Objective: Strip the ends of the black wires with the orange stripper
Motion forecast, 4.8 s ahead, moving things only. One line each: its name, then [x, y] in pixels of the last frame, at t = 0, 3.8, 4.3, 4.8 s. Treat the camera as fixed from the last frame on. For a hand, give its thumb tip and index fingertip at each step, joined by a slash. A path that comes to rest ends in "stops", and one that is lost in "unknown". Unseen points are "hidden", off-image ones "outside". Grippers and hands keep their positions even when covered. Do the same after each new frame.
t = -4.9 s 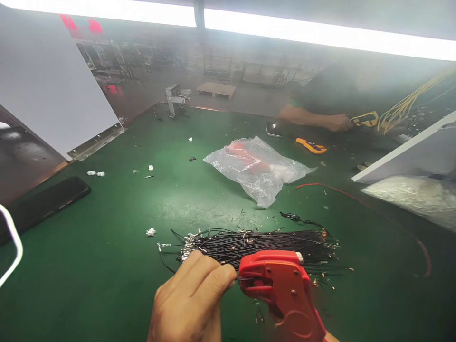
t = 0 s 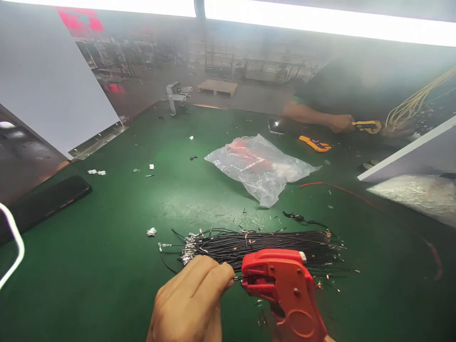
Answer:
orange-red wire stripper: [286, 289] hidden hidden [294, 302]
left hand: [214, 277]/[235, 285] [213, 275]/[231, 287] [212, 278]/[236, 290] [218, 281]/[239, 295]

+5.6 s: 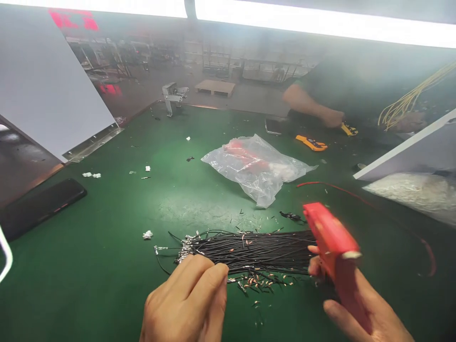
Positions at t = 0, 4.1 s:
orange-red wire stripper: [341, 261] [253, 341]
small bunch of black wires: [229, 276] [227, 287]
left hand: [211, 277]/[224, 278] [254, 305]/[263, 320]
right hand: [325, 298]/[316, 255] [283, 311]/[273, 325]

